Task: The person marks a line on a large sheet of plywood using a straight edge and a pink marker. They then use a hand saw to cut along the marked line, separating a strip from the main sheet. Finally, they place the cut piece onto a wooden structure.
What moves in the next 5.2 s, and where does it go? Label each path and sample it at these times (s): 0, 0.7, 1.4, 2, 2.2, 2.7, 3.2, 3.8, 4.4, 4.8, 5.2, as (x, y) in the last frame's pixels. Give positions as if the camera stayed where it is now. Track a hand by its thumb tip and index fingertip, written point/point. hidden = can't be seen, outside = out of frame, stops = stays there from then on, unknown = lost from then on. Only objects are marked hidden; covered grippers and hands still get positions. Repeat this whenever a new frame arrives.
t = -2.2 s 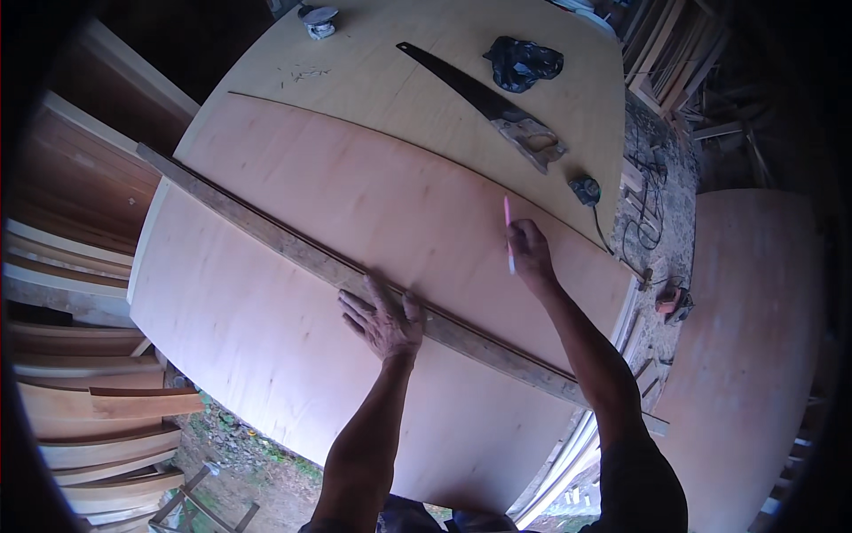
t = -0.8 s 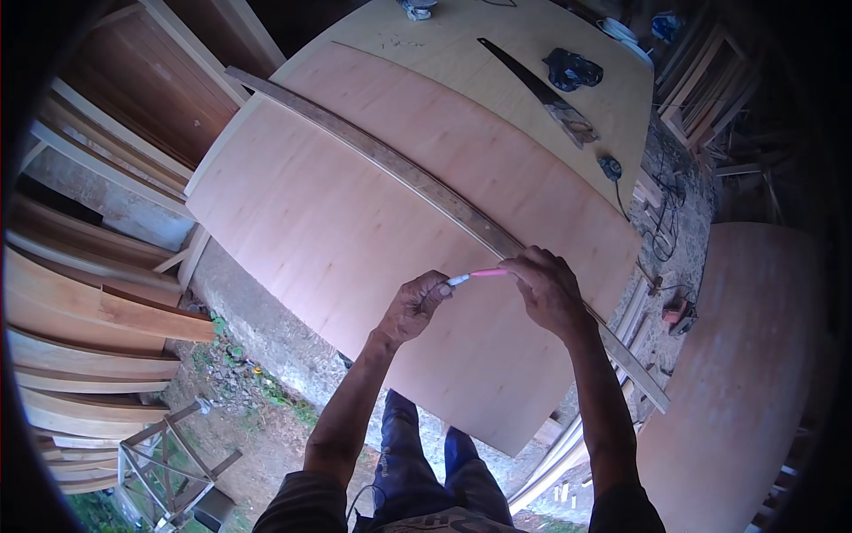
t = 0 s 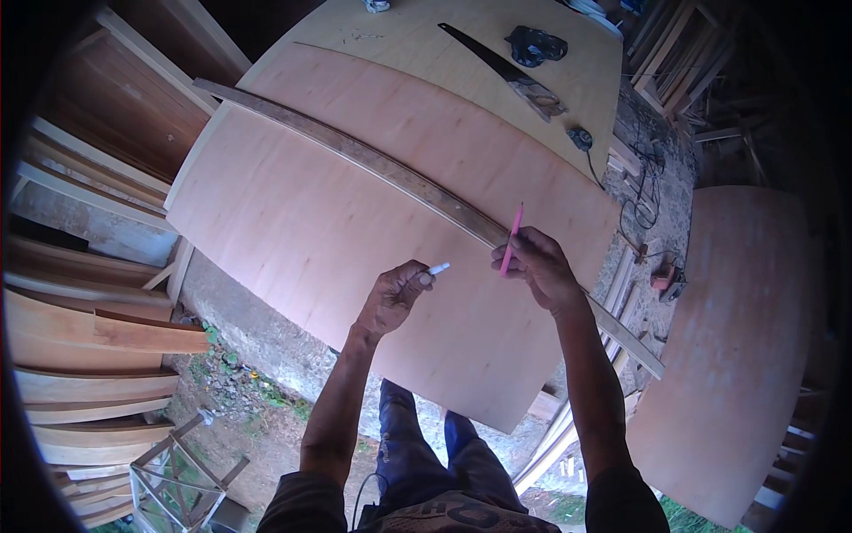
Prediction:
pink marker pen: (511, 240) (482, 292) (541, 362) (532, 406) (507, 398) (446, 446) (473, 418) (521, 210) (514, 107) stops
white pen cap: (438, 269) (449, 300) (428, 329) (442, 345) (427, 348) (390, 347) (437, 362) (517, 198) (509, 103) hidden hidden
hand saw with wooden handle: (510, 73) (510, 73) (510, 73) (510, 73) (510, 73) (510, 73) (510, 73) (510, 73) (514, 72) (507, 74) (453, 133)
left hand: (429, 277)/(431, 282) (439, 312)/(443, 318) (417, 357)/(427, 361) (439, 374)/(444, 378) (436, 373)/(443, 372) (399, 388)/(398, 342) (414, 395)/(452, 348) (432, 247)/(406, 223) (447, 263)/(417, 240) (443, 258)/(414, 236) (422, 256)/(393, 236)
right hand: (515, 236)/(507, 240) (473, 284)/(473, 291) (521, 310)/(468, 307) (509, 343)/(482, 362) (486, 344)/(466, 352) (484, 404)/(454, 378) (493, 393)/(469, 382) (525, 226)/(524, 214) (542, 119)/(541, 94) (537, 106)/(534, 91) (520, 221)/(531, 188)

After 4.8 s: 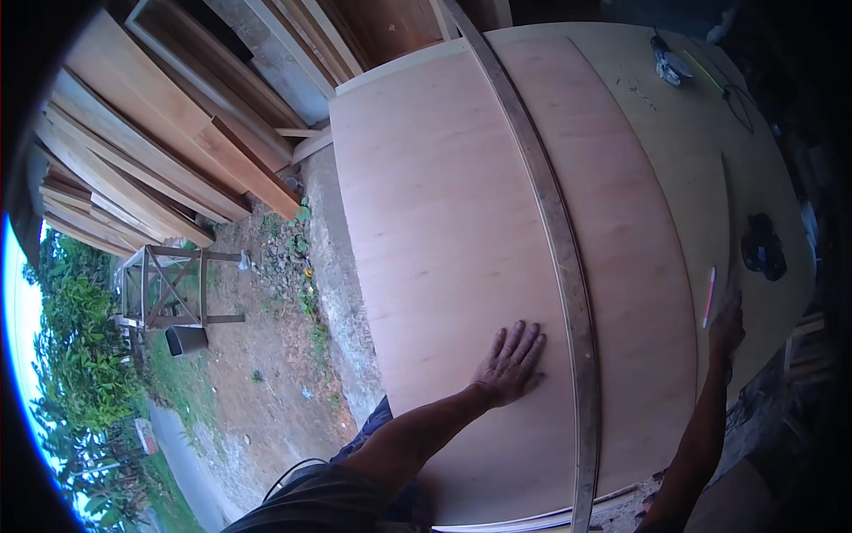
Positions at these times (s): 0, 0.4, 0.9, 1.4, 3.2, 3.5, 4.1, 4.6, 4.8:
hand saw with wooden handle: (733, 260) (663, 342) (502, 477) (451, 466) (204, 371) (220, 230) (277, 155) stops
large pinkish plywood sheet: (519, 273) (519, 273) (534, 284) (484, 296) (484, 281) (484, 281) (488, 278) stops
long wooden straight edge: (570, 273) (570, 273) (590, 276) (534, 290) (571, 261) stops
left hand: (542, 375)/(539, 335) (529, 356)/(523, 319) (422, 344)/(431, 346) (356, 355)/(367, 356) (318, 318)/(318, 312) (283, 209)/(287, 205) (347, 114)/(349, 123) stops
right hand: (727, 309)/(736, 292) (621, 438)/(657, 420) (500, 532)/(539, 519) (475, 520)/(509, 505) (306, 472)/(336, 459) (282, 348)/(318, 314) (315, 234)/(341, 210) stops

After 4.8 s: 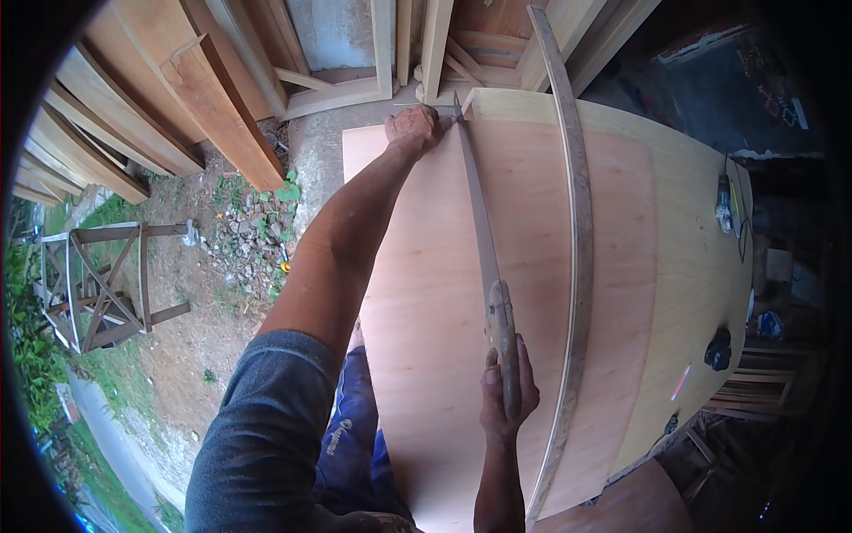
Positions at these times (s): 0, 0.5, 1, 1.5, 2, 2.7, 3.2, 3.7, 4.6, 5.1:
hand saw with wooden handle: (490, 266) (484, 241) (483, 204) (482, 231) (491, 288) (477, 188) (480, 225) (474, 204) (494, 318) (501, 359)
left hand: (455, 120)/(433, 126) (455, 119)/(431, 123) (451, 119)/(433, 125) (447, 120)/(433, 123) (451, 122)/(438, 125) (446, 123)/(435, 128) (446, 124)/(433, 127) (417, 140)/(388, 109) (404, 261)/(358, 217) (404, 261)/(359, 219)
right hand: (491, 370)/(520, 337) (488, 344)/(514, 312) (484, 303)/(512, 274) (489, 322)/(514, 291) (490, 375)/(517, 347) (485, 283)/(504, 256) (487, 323)/(509, 295) (484, 287)/(508, 257) (499, 397)/(523, 370) (500, 420)/(524, 391)

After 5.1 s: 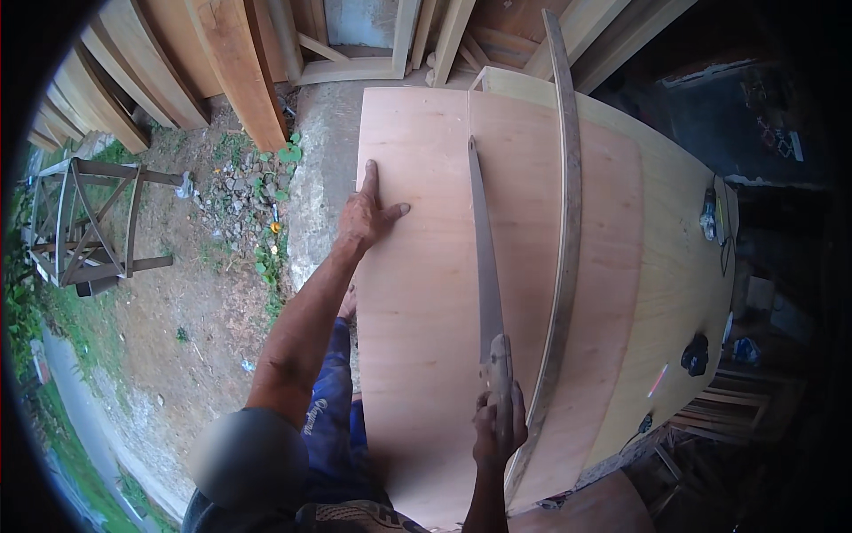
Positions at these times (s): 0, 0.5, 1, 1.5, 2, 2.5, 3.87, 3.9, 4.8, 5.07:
hand saw with wooden handle: (491, 309) (489, 316) (484, 266) (488, 235) (484, 246) (481, 293) (472, 374) (477, 400) (478, 336) (481, 342)
large pinkish plywood sheet: (499, 289) (500, 292) (501, 296) (504, 300) (502, 304) (498, 305) (490, 308) (492, 310) (503, 324) (504, 334)
left hand: (404, 211)/(367, 167) (405, 207)/(366, 163) (406, 203)/(368, 159) (409, 205)/(370, 160) (408, 197)/(368, 154) (408, 200)/(371, 158) (395, 200)/(361, 159) (399, 201)/(365, 161) (376, 230)/(332, 206) (375, 369)/(357, 356)
right hand: (486, 373)/(512, 344) (480, 385)/(501, 361) (482, 364)/(507, 338) (481, 330)/(503, 306) (479, 345)/(503, 319) (476, 378)/(502, 353) (469, 460)/(482, 443) (470, 471)/(483, 454) (469, 407)/(492, 383) (474, 404)/(497, 382)

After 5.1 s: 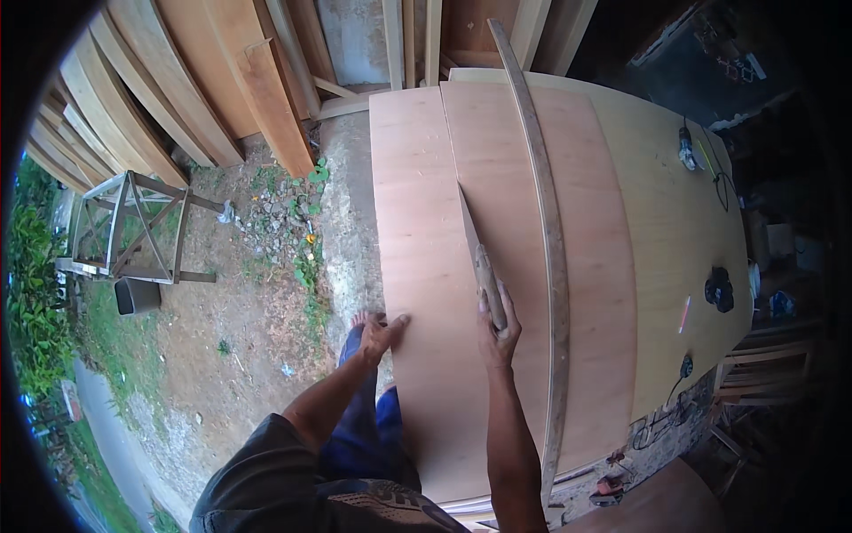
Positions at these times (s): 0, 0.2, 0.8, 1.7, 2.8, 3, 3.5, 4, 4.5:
hand saw with wooden handle: (475, 243) (475, 250) (491, 340) (481, 335) (483, 377) (482, 310) (481, 338) (484, 382) (488, 420)
large pinkish plywood sheet: (513, 273) (510, 277) (504, 292) (499, 299) (502, 303) (507, 308) (500, 304) stops
left hand: (401, 316)/(386, 314) (419, 341)/(413, 340) (416, 327)/(407, 327) (412, 337)/(398, 337) stops
right hand: (483, 303)/(500, 281) (478, 306)/(495, 285) (497, 404)/(517, 382) (487, 390)/(505, 367) (484, 430)/(503, 409) (489, 374)/(507, 353) (483, 402)/(500, 381) (487, 441)/(505, 419) (490, 478)/(507, 457)

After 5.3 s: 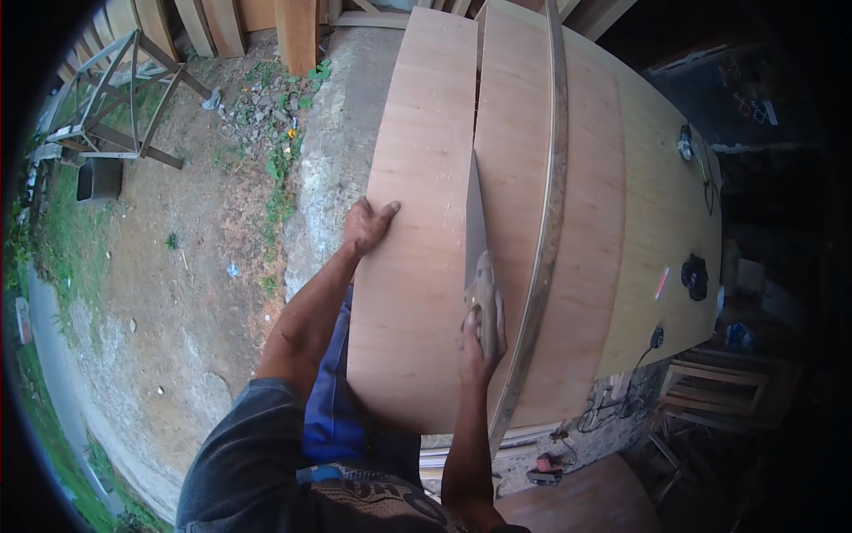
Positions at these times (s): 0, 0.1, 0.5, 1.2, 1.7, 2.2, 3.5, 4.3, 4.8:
hand saw with wooden handle: (477, 247) (472, 322) (472, 284) (475, 286) (476, 274) (473, 274) (466, 328) (470, 312) (466, 311)
large pinkish plywood sheet: (493, 199) (491, 198) (488, 200) (497, 205) (497, 207) (497, 209) (494, 211) (514, 228) (506, 239)
left hand: (398, 207)/(379, 210) (396, 207)/(376, 210) (398, 204)/(377, 207) (403, 204)/(380, 205) (403, 204)/(379, 204) (403, 205)/(378, 205) (405, 206)/(379, 204) (388, 271)/(384, 276) (376, 355)/(367, 346)
right hand: (467, 324)/(491, 301) (461, 399)/(485, 375) (464, 357)/(488, 332) (461, 373)/(484, 350) (463, 357)/(487, 336) (464, 352)/(489, 331) (456, 411)/(474, 391) (457, 380)/(481, 361) (450, 379)/(473, 360)

